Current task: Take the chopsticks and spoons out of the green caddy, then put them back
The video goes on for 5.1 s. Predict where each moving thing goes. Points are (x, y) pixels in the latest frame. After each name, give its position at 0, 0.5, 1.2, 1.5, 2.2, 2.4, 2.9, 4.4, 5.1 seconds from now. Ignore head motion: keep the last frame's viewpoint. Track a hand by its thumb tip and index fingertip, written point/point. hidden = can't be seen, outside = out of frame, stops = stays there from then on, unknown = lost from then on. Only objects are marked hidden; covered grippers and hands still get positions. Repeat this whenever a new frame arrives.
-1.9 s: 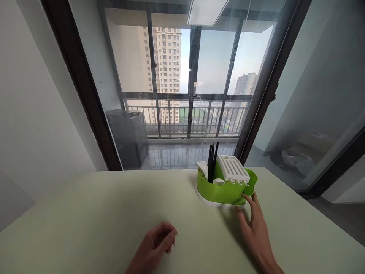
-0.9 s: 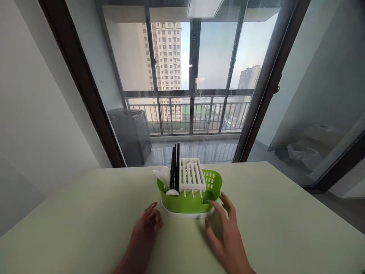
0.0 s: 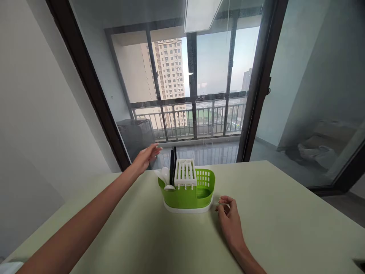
bunch of black chopsticks: (173, 168) (174, 166) (140, 149) (128, 168) (69, 270) (67, 272) outside stops
left hand: (158, 144)/(158, 148) (180, 157)/(177, 153) (123, 128)/(124, 130) unknown
right hand: (219, 205)/(221, 200) (218, 205)/(218, 201) (217, 206)/(218, 203) (217, 207)/(217, 205) (217, 210)/(218, 206) stops

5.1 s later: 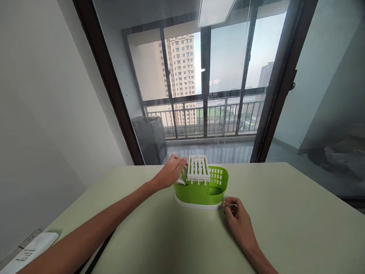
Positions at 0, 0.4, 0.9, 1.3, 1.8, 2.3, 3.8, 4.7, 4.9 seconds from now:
bunch of white spoons: (181, 175) (181, 177) (180, 176) (181, 175) (183, 172) (179, 170) (135, 234) (133, 238) (133, 238)
left hand: (185, 157)/(188, 166) (188, 173)/(187, 176) (187, 172)/(182, 178) (187, 163)/(183, 167) (187, 173)/(186, 169) (182, 160)/(182, 159) (148, 210)/(135, 214) (165, 178)/(158, 176) (192, 148)/(188, 139)

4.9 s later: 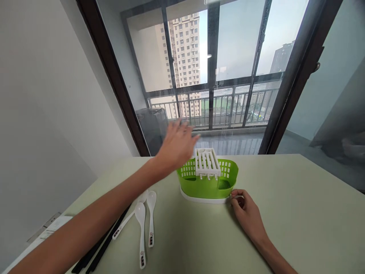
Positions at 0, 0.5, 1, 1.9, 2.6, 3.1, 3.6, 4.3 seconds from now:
green utensil caddy: (207, 180) (199, 176) (158, 170) (149, 171) stops
left hand: (199, 137)/(194, 128) (225, 162)/(212, 149) (165, 158)/(165, 143) (226, 241)/(226, 213) unknown
right hand: (233, 199)/(232, 196) (234, 199)/(233, 195) (233, 199)/(233, 197) (228, 201)/(226, 205) (225, 205)/(230, 215) (228, 209)/(234, 219) (229, 212)/(235, 222) (222, 211)/(218, 202)

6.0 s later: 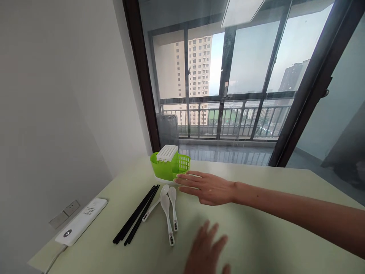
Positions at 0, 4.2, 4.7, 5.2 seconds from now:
bunch of black chopsticks: (137, 215) (224, 195) (222, 200) (217, 207)
left hand: (213, 249)/(215, 228) (242, 195)/(226, 208) (236, 192)/(225, 204) (223, 193)/(223, 202)

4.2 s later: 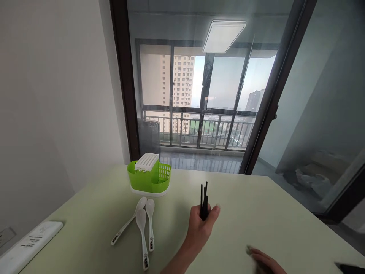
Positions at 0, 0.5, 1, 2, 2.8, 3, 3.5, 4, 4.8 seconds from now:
bunch of black chopsticks: (204, 207) (201, 213) (197, 221) (199, 243) stops
bunch of white spoons: (141, 225) (141, 225) (141, 225) (141, 225) (141, 225) (141, 225) (149, 218) (148, 215) (138, 220)
left hand: (219, 206)/(205, 220) (214, 203)/(204, 217) (202, 205)/(202, 214) (203, 225)/(195, 209) (161, 253)/(150, 227) (159, 250)/(151, 224) (150, 233)/(146, 211) (160, 222)/(149, 204) (137, 236)/(139, 218)

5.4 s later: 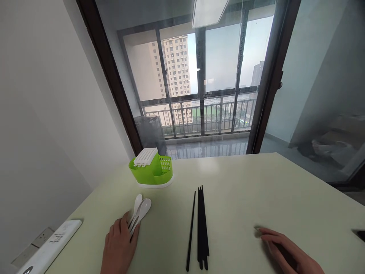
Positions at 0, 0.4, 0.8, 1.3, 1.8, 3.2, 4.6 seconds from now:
green utensil caddy: (151, 170) (151, 170) (151, 170) (151, 170) (151, 170) (155, 170) (225, 172)
bunch of white spoons: (139, 213) (142, 211) (169, 200) (229, 205) (236, 208) (242, 228) (242, 228)
left hand: (137, 224)/(131, 216) (139, 224)/(137, 219) (166, 212)/(169, 209) (223, 219)/(224, 214) (234, 233)/(235, 214) (152, 158)/(148, 152) (233, 171)/(229, 158)

